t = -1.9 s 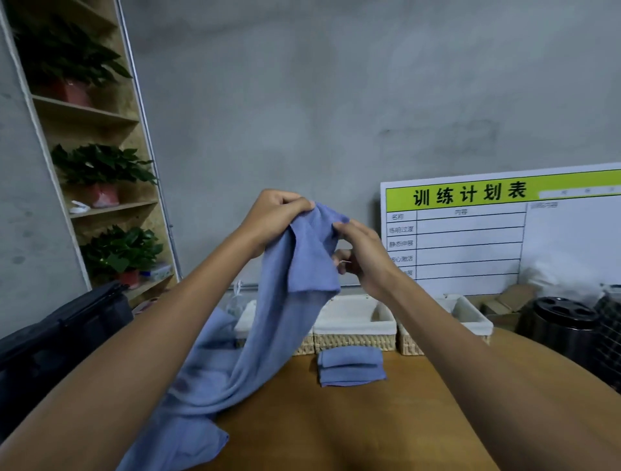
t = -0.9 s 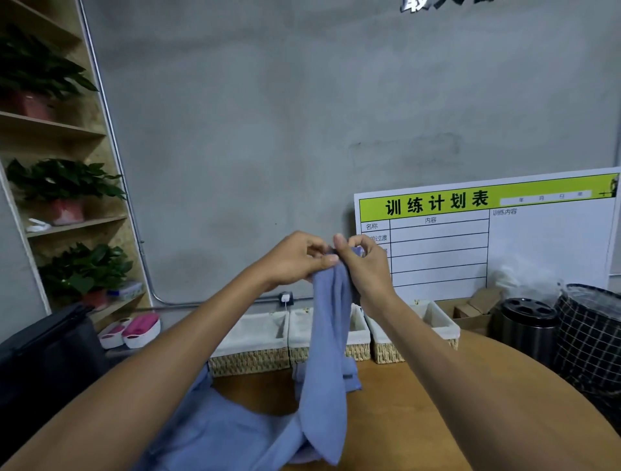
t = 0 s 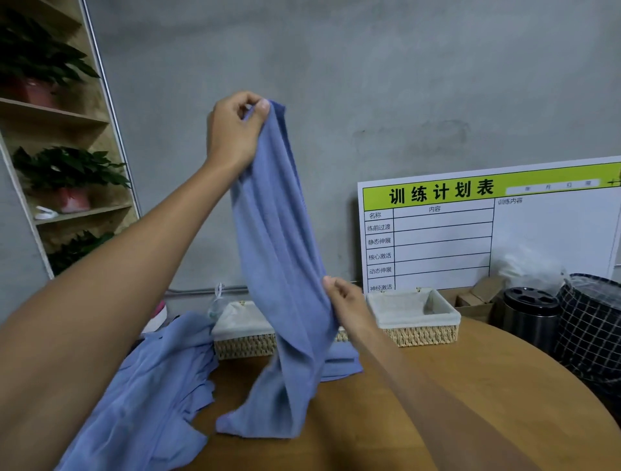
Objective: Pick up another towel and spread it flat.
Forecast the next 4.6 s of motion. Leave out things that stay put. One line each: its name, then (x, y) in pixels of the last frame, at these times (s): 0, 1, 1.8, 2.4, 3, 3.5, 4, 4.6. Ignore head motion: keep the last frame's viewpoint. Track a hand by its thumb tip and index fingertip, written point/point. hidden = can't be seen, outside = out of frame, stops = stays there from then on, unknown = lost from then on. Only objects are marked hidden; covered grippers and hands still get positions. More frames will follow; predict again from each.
blue towel: (283, 282) (284, 304) (316, 293) (330, 417) (356, 461) (365, 459) stops
left hand: (263, 103)/(264, 113) (190, 95)/(196, 110) (108, 172)/(120, 183) (203, 359)/(201, 358) (283, 418)/(279, 400) (280, 427)/(270, 396) (289, 429)/(281, 400) (273, 427)/(273, 429)
right hand: (322, 277)/(318, 298) (390, 285)/(393, 315) (432, 191)/(475, 219) (385, 322)/(410, 334) (382, 379)/(387, 376) (384, 396)/(382, 376) (384, 403)/(385, 391) (452, 430)/(441, 398)

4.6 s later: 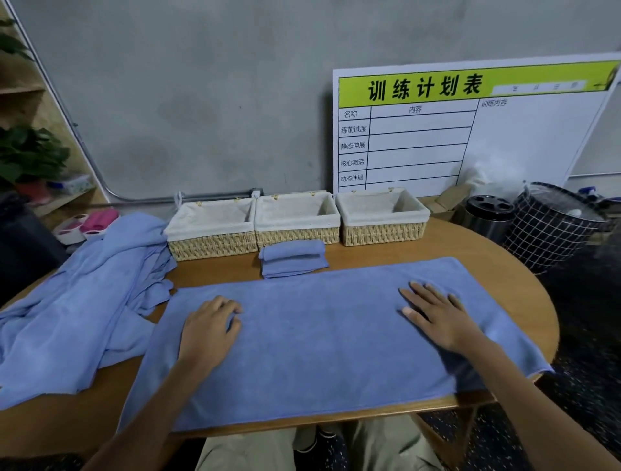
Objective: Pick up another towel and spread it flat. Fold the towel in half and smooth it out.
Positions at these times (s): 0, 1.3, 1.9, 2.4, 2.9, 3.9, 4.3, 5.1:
left hand: (236, 317)/(237, 318) (277, 324)/(269, 299) (237, 281)/(235, 277) (231, 269)/(231, 266) (231, 299)/(231, 294) (218, 342)/(210, 350) (201, 350)/(193, 352) (194, 362)/(187, 363)
right hand: (411, 310)/(402, 286) (450, 309)/(442, 291) (391, 267)/(388, 263) (379, 256)/(381, 257) (378, 276)/(381, 279) (402, 328)/(410, 322) (410, 331)/(416, 320) (424, 328)/(429, 331)

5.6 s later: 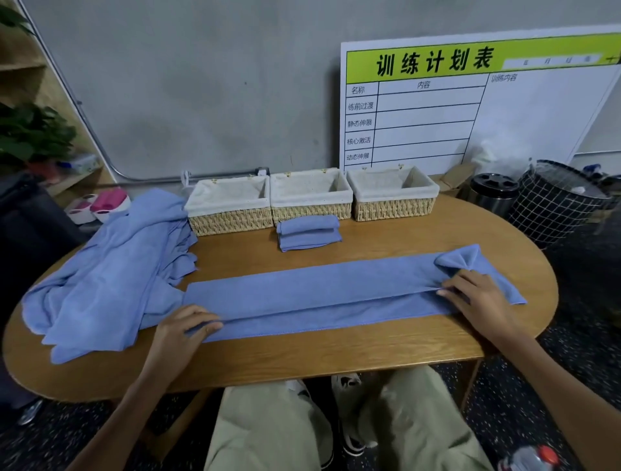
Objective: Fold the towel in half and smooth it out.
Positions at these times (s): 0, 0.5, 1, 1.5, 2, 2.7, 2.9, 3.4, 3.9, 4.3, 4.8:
left hand: (217, 329)/(218, 327) (225, 334)/(221, 333) (213, 332)/(219, 325) (213, 337)/(216, 326) (212, 336)/(217, 325) (212, 336)/(218, 326) (210, 334)/(215, 324) (212, 332)/(217, 322) (208, 328)/(206, 319) (205, 341)/(211, 330) (214, 338)/(210, 332)
right hand: (443, 289)/(445, 291) (443, 298)/(444, 299) (452, 291)/(450, 290) (449, 289)/(443, 288) (442, 290)/(437, 281) (471, 288)/(478, 290) (475, 287)/(476, 286) (476, 299)/(472, 289) (491, 297)/(487, 292) (490, 305)/(489, 300) (490, 305)/(483, 302)

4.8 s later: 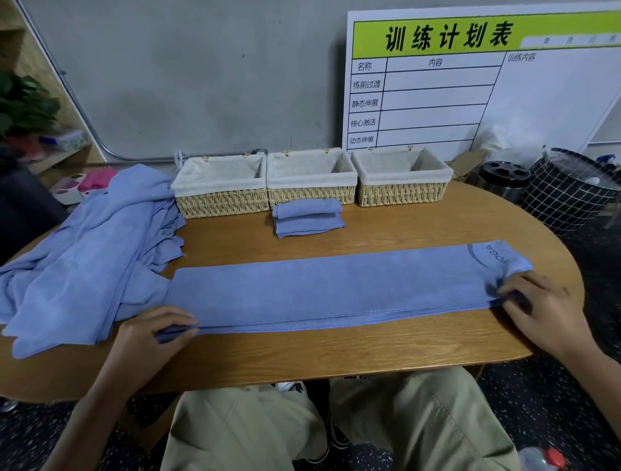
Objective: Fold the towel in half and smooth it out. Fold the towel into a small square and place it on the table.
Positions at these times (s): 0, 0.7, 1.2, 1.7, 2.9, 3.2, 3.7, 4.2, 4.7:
blue towel: (342, 290) (344, 291) (350, 286) (352, 288) (348, 295) (344, 292) (367, 287) stops
left hand: (199, 332)/(194, 325) (243, 309)/(238, 277) (355, 307)/(352, 300) (344, 302)/(337, 309) (402, 303)/(394, 271) (506, 299)/(499, 288) (511, 290)/(504, 292) (512, 279)/(504, 285) (524, 300)/(519, 269)
right hand: (508, 301)/(502, 298) (387, 292)/(382, 264) (388, 304)/(387, 296) (384, 295)/(383, 301) (475, 287)/(473, 277) (532, 290)/(533, 274) (528, 277)/(540, 260) (549, 290)/(549, 264) (546, 281)/(545, 265)

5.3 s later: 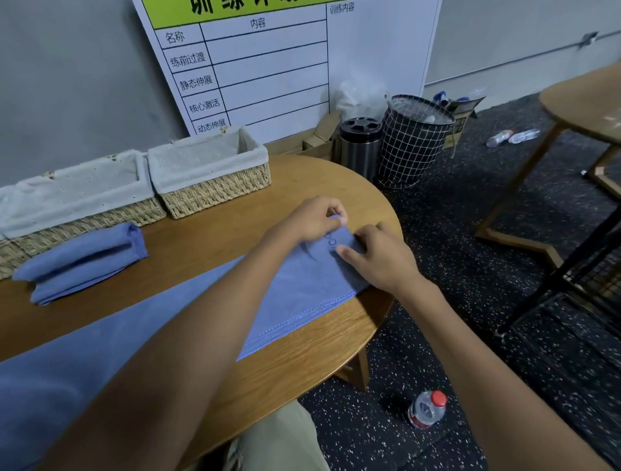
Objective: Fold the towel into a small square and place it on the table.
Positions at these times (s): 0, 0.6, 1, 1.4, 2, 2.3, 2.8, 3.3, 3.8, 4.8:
blue towel: (184, 325) (219, 326) (220, 331) (194, 338) outside outside outside (44, 386) (54, 376) (53, 376)
left hand: (340, 224)/(345, 225) (342, 223)/(344, 210) (345, 228)/(344, 217) (315, 201)/(316, 191) outside outside outside (39, 370)/(34, 326) outside outside
right hand: (337, 246)/(358, 242) (348, 252)/(363, 239) (368, 264)/(378, 247) (355, 240)/(371, 212) outside outside outside (33, 356)/(79, 302) (98, 320)/(115, 285) (84, 338)/(116, 291)

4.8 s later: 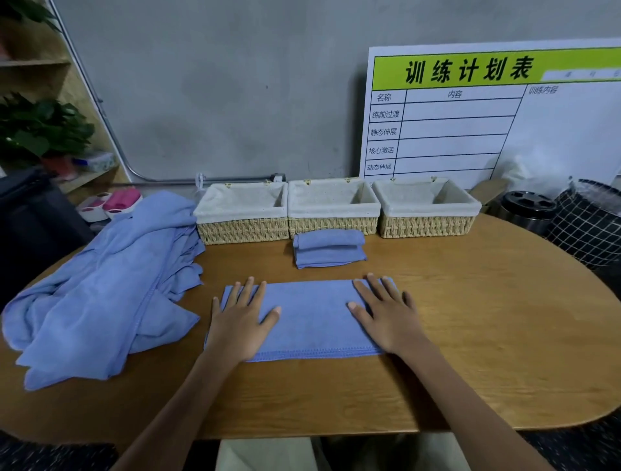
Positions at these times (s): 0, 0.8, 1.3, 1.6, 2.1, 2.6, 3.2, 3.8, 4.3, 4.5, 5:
blue towel: (310, 320) (310, 318) (336, 319) (368, 321) (351, 316) (310, 313) (303, 318) (310, 319) (313, 327) (315, 323) (309, 319)
left hand: (278, 306)/(263, 278) (278, 307)/(263, 280) (409, 281)/(407, 267) (432, 289)/(436, 284) (398, 247)/(400, 244) (306, 246)/(310, 234) (269, 271)/(282, 271) (304, 313)/(288, 282) (325, 340)/(323, 333) (321, 373)/(322, 336) (296, 329)/(308, 325)
right hand: (354, 302)/(355, 278) (390, 303)/(408, 296) (412, 299)/(426, 299) (440, 302)/(458, 299) (422, 298)/(435, 274) (311, 304)/(305, 282) (318, 279)/(321, 293) (325, 305)/(325, 281) (338, 325)/(364, 332) (341, 334)/(358, 331) (332, 340)/(331, 325)

